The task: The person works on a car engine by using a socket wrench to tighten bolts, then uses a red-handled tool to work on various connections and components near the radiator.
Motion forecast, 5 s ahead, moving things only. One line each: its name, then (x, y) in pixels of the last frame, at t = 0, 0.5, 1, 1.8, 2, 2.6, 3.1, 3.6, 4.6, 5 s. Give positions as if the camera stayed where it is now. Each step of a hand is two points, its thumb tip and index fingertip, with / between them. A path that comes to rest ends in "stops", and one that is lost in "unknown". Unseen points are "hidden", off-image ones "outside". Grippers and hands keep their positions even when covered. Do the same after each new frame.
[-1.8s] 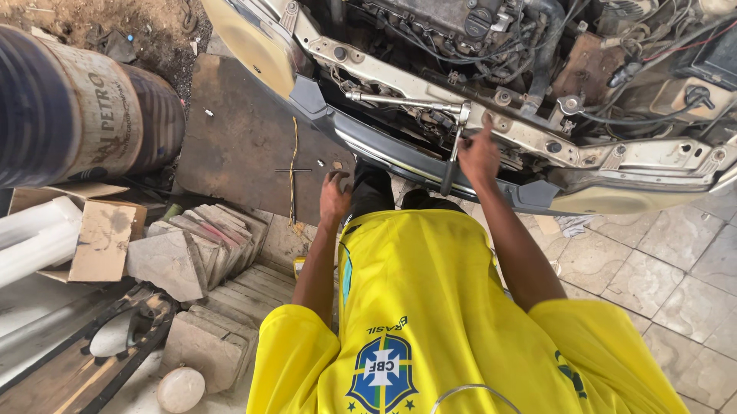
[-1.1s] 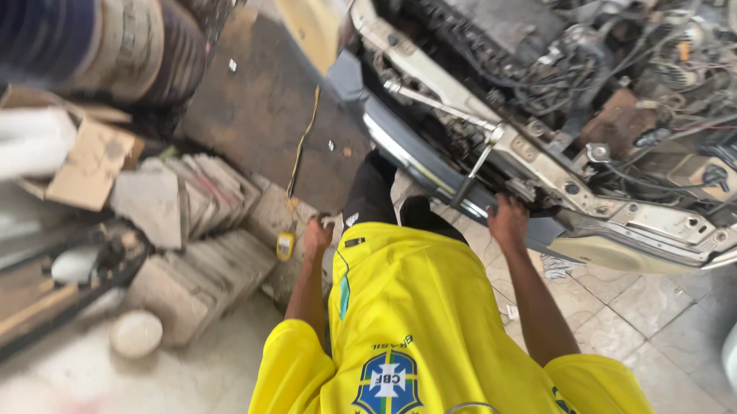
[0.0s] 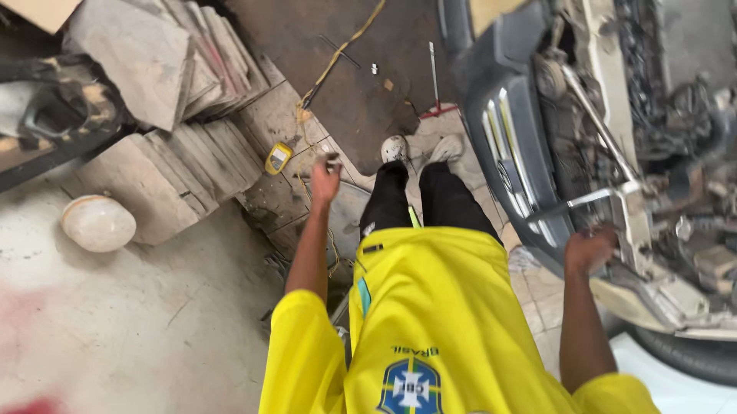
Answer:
red-handled T-shaped socket wrench: (435, 83) (435, 83) (429, 140) (433, 170) (434, 202) (434, 207) (378, 231) (410, 264) (568, 154) (626, 147)
left hand: (341, 164)/(336, 154) (333, 258)/(331, 252) (333, 238)/(313, 238) (327, 235)/(307, 239) (323, 236)/(307, 237) (280, 225)/(262, 227) (285, 267)/(274, 266) (314, 243)/(310, 240) (581, 132)/(574, 125) outside
right hand: (585, 228)/(599, 220) (396, 206)/(397, 195) (401, 168)/(409, 162) (398, 198)/(406, 200) (399, 223)/(404, 224) (400, 226)/(405, 228) (367, 241)/(365, 234) (414, 291)/(417, 298) (719, 208)/(681, 197) (696, 152)/(682, 152)

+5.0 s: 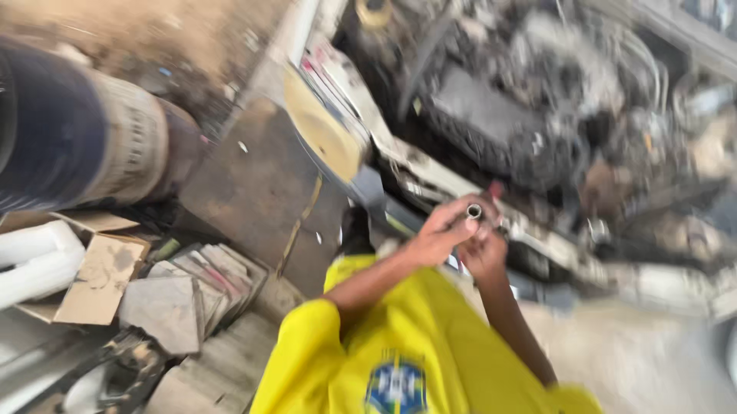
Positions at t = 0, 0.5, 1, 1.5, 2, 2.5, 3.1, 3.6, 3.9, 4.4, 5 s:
red-handled T-shaped socket wrench: (484, 209) (463, 194) (468, 155) (452, 117) (445, 109) (450, 93) (446, 94) (437, 102) (431, 105) (442, 107) (440, 124)
left hand: (470, 216)/(488, 218) (433, 122)/(425, 148) (417, 67)/(406, 55) (407, 87)/(399, 84) (402, 86)/(395, 87) (400, 87)/(393, 88) (399, 87)/(393, 87) (431, 98)/(442, 84) (423, 108)/(419, 99) (429, 101)/(425, 94) (445, 102)/(440, 101)
right hand: (489, 222)/(480, 228) (478, 222)/(471, 216) (480, 177)/(480, 173) (447, 118)/(449, 118) (440, 108)/(440, 112) (445, 97)/(448, 101) (445, 98)/(449, 104) (431, 124)/(437, 121) (429, 121)/(434, 116) (443, 118)/(453, 116) (429, 129)/(429, 145)

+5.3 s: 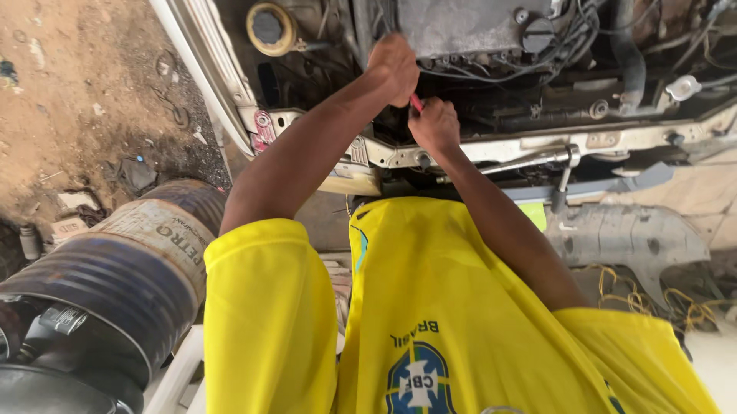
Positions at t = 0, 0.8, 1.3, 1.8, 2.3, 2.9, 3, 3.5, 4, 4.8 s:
red-handled T-shaped socket wrench: (415, 101) (419, 94) (419, 92) (419, 92) (420, 93) (394, 83) (397, 83) (396, 63) (398, 96) (393, 127)
left hand: (392, 89)/(388, 87) (397, 84)/(390, 87) (395, 83)/(387, 88) (397, 83)/(390, 87) (394, 86)/(387, 91) (376, 87)/(371, 88) (380, 84)/(376, 86) (374, 68)/(369, 66) (381, 98)/(371, 92) (376, 115)/(371, 119)
right hand: (413, 109)/(422, 118) (430, 96)/(437, 95) (435, 94)/(441, 98) (437, 93)/(440, 94) (439, 93)/(441, 95) (421, 74)/(423, 72) (424, 78)/(423, 71) (416, 68)/(417, 58) (409, 105)/(416, 101) (397, 132)/(402, 129)

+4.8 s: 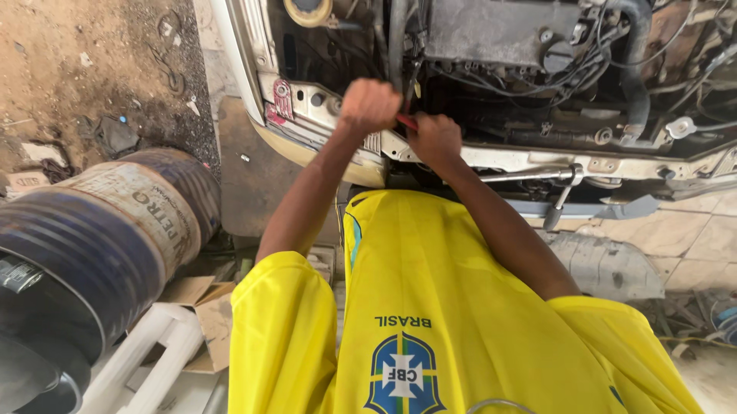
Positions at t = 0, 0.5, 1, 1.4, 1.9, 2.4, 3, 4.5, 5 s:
red-handled T-shaped socket wrench: (407, 120) (449, 106) outside outside outside outside outside outside outside
left hand: (392, 105)/(386, 108) (458, 133)/(461, 122) (267, 44)/(225, 47) (262, 57)/(228, 54) (258, 57)/(225, 53) (257, 56)/(226, 53) stops
right hand: (410, 126)/(415, 123) (466, 136)/(469, 121) outside outside outside/(383, 0) outside/(383, 3) outside outside outside

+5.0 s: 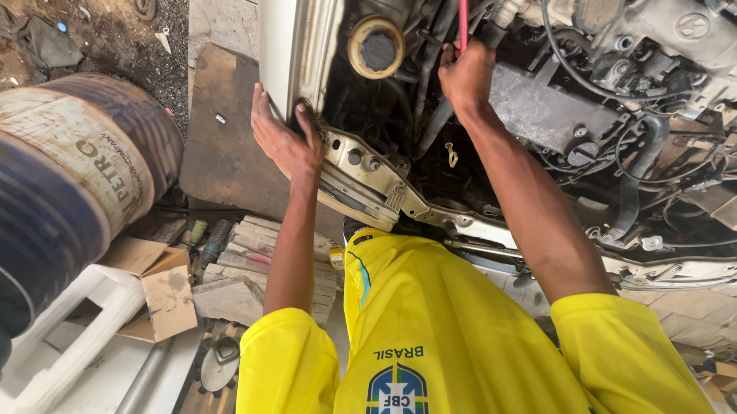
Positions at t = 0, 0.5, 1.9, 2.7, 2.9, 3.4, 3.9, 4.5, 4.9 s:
red-handled T-shaped socket wrench: (457, 44) (437, 56) (436, 65) (447, 74) (441, 44) (431, 30) (456, 62) (498, 263) (475, 307)
left hand: (296, 104)/(263, 93) (477, 74)/(465, 49) (453, 64)/(412, 61) (358, 128)/(325, 122) (315, 121)/(272, 121) (321, 120)/(274, 123) (305, 131)/(276, 109) (303, 117)/(279, 85) (394, 209)/(392, 195)
right hand: (450, 48)/(451, 54) (433, 75)/(444, 68) (444, 56)/(445, 44) (448, 40)/(464, 29) (434, 27)/(441, 24) (437, 33)/(430, 15) (466, 39)/(473, 16) (525, 290)/(547, 313) (495, 324)/(508, 334)

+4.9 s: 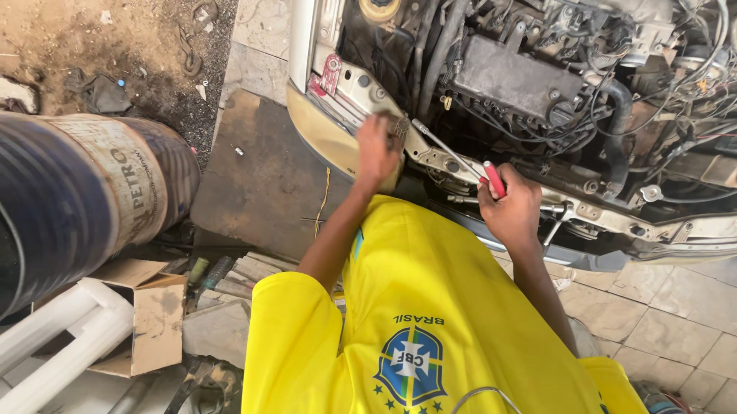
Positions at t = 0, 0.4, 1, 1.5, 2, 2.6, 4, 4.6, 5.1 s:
red-handled T-shaped socket wrench: (463, 164) (469, 183) (468, 192) (457, 198) (468, 214) (519, 244) (595, 128) (589, 108) (581, 105)
left hand: (395, 137)/(393, 119) (421, 145)/(415, 124) (414, 144)/(413, 124) (412, 160)/(411, 149) (432, 158)/(428, 149) (460, 204)/(461, 191) (417, 206)/(413, 198) (413, 188)/(409, 180) (420, 186)/(416, 178)
right hand: (483, 182)/(495, 186) (497, 210)/(514, 221) (499, 230)/(510, 218) (493, 228)/(500, 220) (497, 249)/(503, 243) (551, 274)/(572, 258) (588, 144)/(591, 138) (579, 133)/(583, 124) (570, 132)/(568, 128)

